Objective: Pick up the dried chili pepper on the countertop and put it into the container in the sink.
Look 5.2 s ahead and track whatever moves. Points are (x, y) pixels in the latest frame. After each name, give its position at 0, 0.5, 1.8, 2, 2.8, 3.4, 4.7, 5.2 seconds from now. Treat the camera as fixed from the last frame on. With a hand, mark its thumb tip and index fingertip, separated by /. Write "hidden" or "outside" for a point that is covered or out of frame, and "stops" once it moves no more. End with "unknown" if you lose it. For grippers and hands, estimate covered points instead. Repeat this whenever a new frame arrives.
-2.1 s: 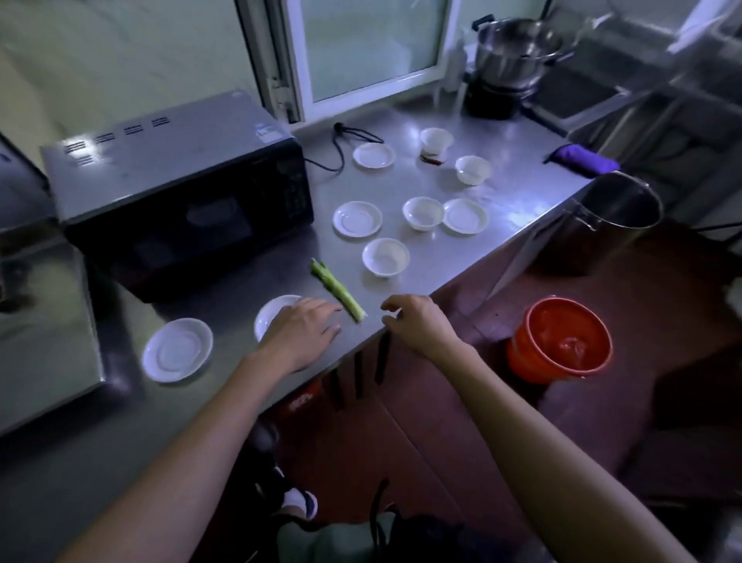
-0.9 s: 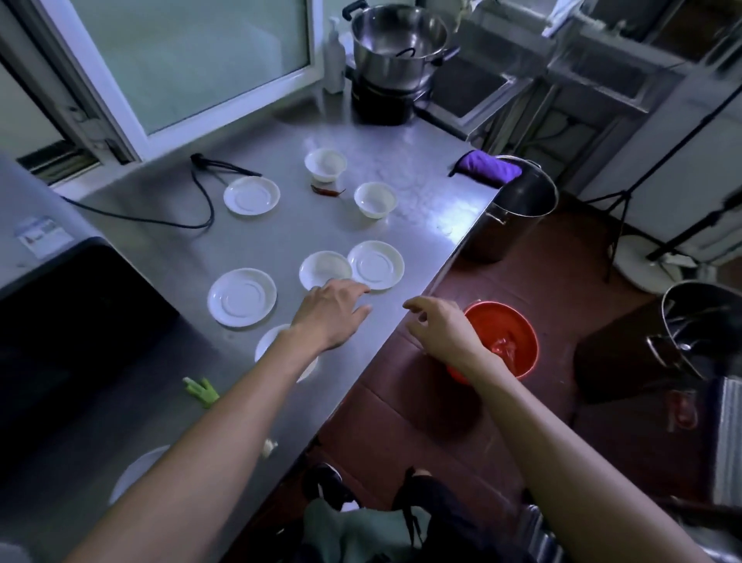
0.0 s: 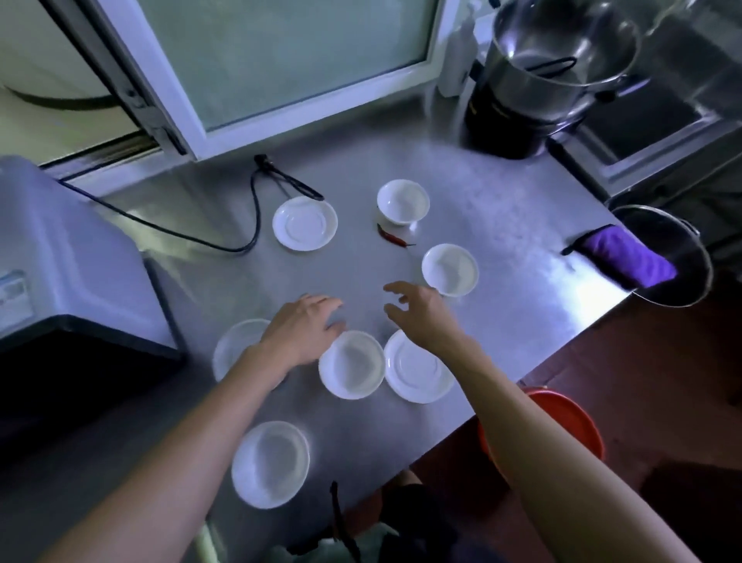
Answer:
dried red chili pepper: (392, 238) (392, 238) (355, 264) (331, 278) (188, 529) outside outside outside
left hand: (345, 320)/(341, 299) (361, 272)/(357, 264) (329, 294)/(327, 285) (309, 318)/(306, 308) outside outside outside outside
right hand: (389, 308)/(387, 288) (392, 251)/(388, 238) (365, 263)/(366, 265) (338, 281)/(337, 279) (194, 538)/(185, 534) outside outside outside

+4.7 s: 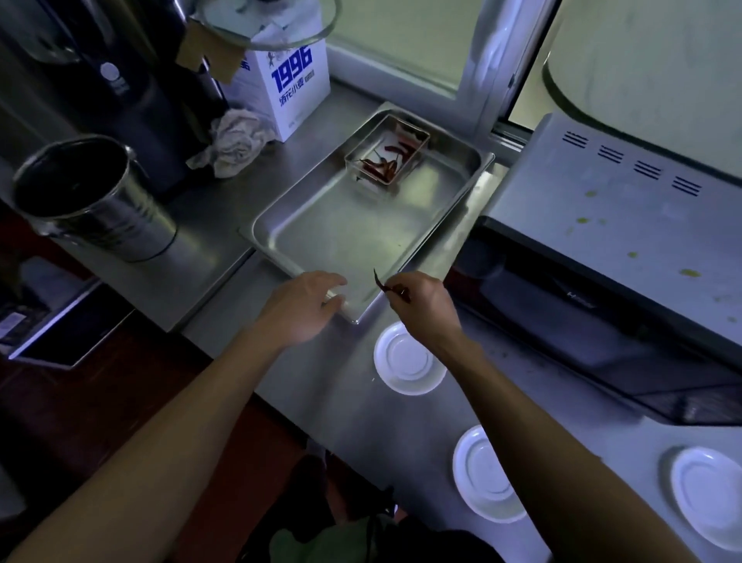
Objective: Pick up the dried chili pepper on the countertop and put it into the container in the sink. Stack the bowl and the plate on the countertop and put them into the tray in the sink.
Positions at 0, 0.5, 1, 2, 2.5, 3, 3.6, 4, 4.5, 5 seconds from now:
dried red chili pepper: (386, 288) (370, 211) (375, 159) (380, 154) hidden hidden hidden hidden hidden hidden
left hand: (339, 297)/(344, 281) (329, 213)/(337, 205) (339, 172)/(348, 168) (343, 175)/(351, 171) (357, 233)/(367, 223) (380, 368)/(401, 350) outside outside outside outside
right hand: (392, 293)/(387, 288) (377, 217)/(375, 213) (380, 166)/(377, 165) (380, 176)/(383, 169) (388, 260)/(393, 247) (425, 416)/(439, 396) outside outside outside outside

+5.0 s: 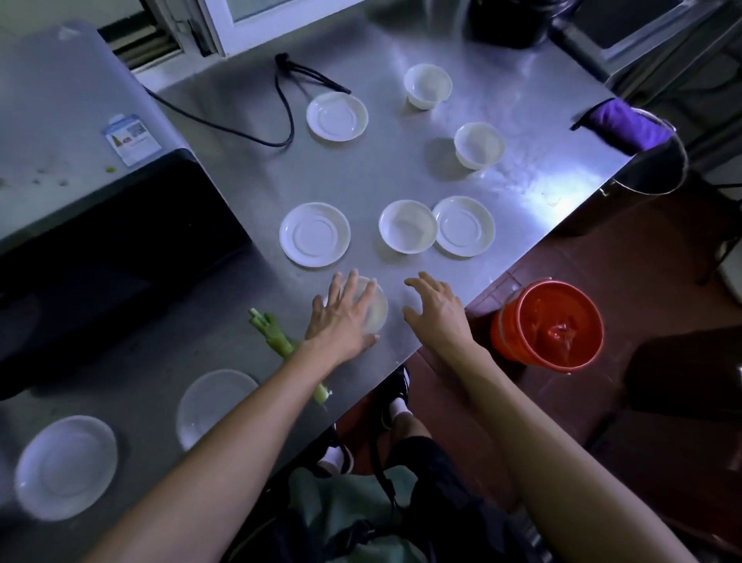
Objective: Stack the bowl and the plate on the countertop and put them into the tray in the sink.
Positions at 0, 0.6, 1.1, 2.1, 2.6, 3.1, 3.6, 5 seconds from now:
small white bowl: (358, 305) (359, 286) (326, 305) outside outside outside outside outside
small white bowl: (408, 226) (404, 226) (384, 235) (138, 499) outside outside outside outside
left hand: (376, 334)/(369, 279) (386, 308)/(368, 263) (360, 319)/(325, 273) outside outside outside outside outside
right hand: (408, 309)/(409, 282) (395, 244)/(397, 207) (371, 257)/(365, 217) outside/(73, 524) outside outside outside outside

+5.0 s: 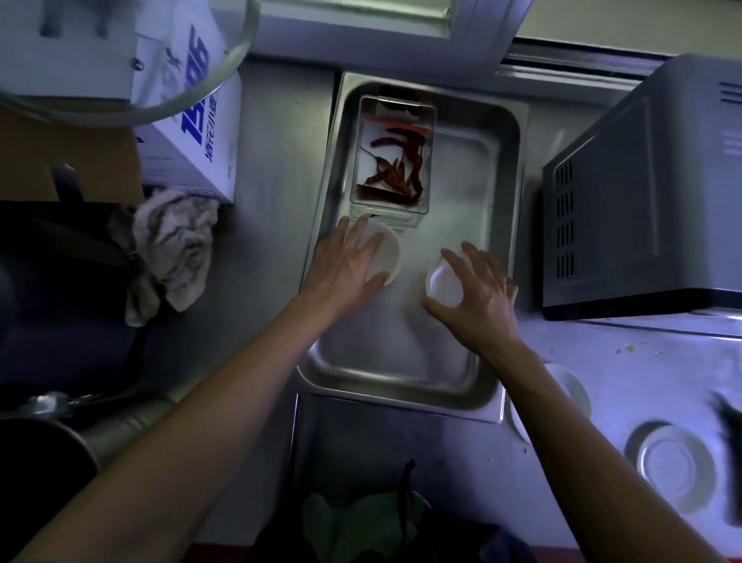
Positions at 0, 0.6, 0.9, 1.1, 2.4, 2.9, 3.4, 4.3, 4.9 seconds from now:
small white bowl: (459, 284) (375, 248) (363, 249) (360, 249) (364, 258) (364, 258) (364, 258) hidden hidden
left hand: (384, 274)/(378, 232) (309, 272)/(312, 243) (308, 263)/(309, 239) (305, 257)/(306, 238) (367, 340)/(368, 303) (510, 477)/(520, 433) outside outside outside
right hand: (423, 299)/(448, 248) (343, 269)/(360, 215) (331, 272)/(348, 219) (331, 271)/(348, 224) (412, 344)/(434, 302) (575, 504)/(599, 461) outside outside outside

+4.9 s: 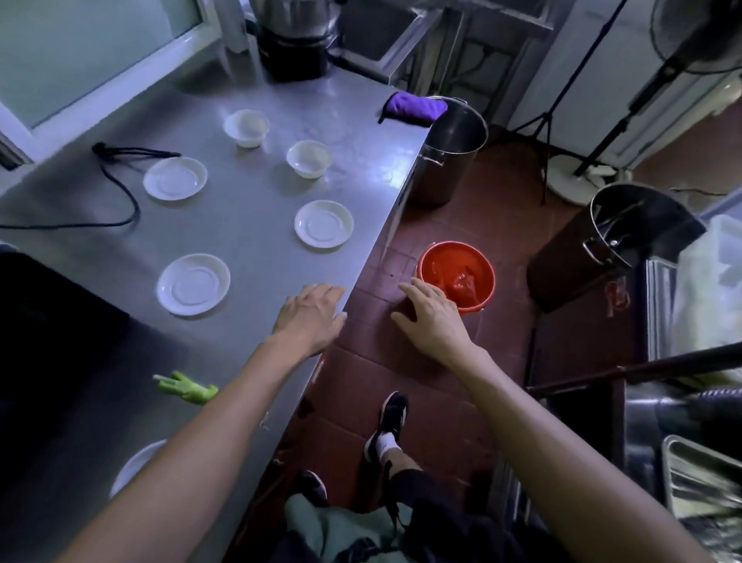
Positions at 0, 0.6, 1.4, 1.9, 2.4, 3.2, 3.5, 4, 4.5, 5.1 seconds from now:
small white bowl: (308, 159) (308, 159) (308, 159) (308, 159) (302, 122) (282, 110) (285, 111) (276, 114) (288, 165) (304, 295)
small white bowl: (247, 128) (247, 128) (247, 128) (247, 128) (247, 128) (248, 126) (250, 129) (242, 149) (262, 232) (297, 420)
left hand: (344, 311)/(341, 284) (371, 228)/(366, 212) (291, 185)/(277, 174) (282, 177)/(269, 172) (269, 138)/(253, 131) (272, 132)/(245, 112) (274, 133)/(246, 114) (270, 149)/(230, 127) (295, 224)/(241, 206) (329, 379)/(257, 396)
right hand: (394, 314)/(401, 282) (422, 223)/(424, 201) (332, 170)/(325, 146) (305, 177)/(287, 145) (302, 140)/(287, 112) (281, 125)/(267, 102) (286, 126)/(268, 104) (282, 134)/(254, 107) (303, 192)/(258, 162) (335, 326)/(259, 309)

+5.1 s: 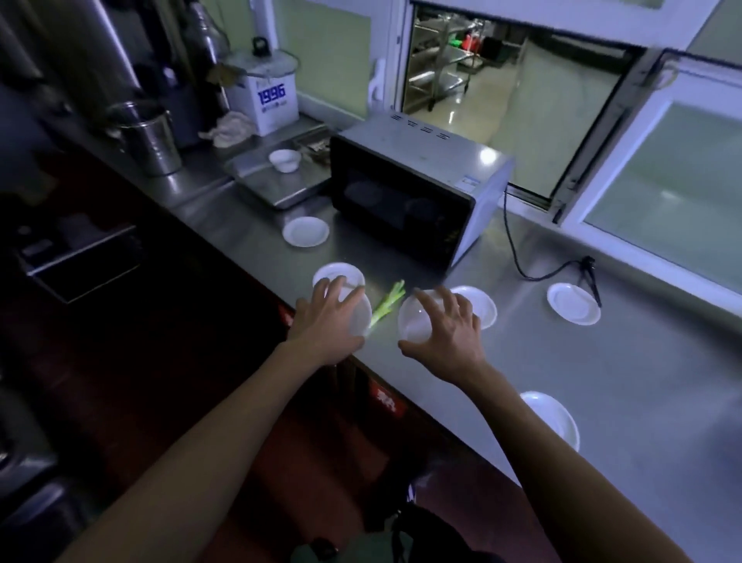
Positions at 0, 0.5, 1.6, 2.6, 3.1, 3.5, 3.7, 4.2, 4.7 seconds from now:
small white bowl: (427, 320) (315, 283) (220, 225) (212, 172) (241, 157) (264, 153) (268, 150) (279, 151) (291, 157)
small white bowl: (342, 312) (248, 302) (165, 249) (165, 186) (206, 159) (247, 150) (259, 147) (285, 149) (290, 163)
left hand: (362, 337)/(362, 285) (271, 317)/(257, 273) (185, 252)/(168, 223) (172, 190)/(173, 171) (209, 163)/(214, 144) (244, 157)/(256, 138) (256, 153)/(268, 136) (281, 156)/(296, 140) (284, 167)/(303, 152)
right hand: (400, 346)/(418, 291) (297, 312)/(305, 262) (209, 249)/(214, 215) (200, 189)/(216, 166) (228, 171)/(247, 152) (250, 165)/(273, 149) (254, 160)/(279, 146) (264, 159)/(290, 148) (275, 163)/(302, 154)

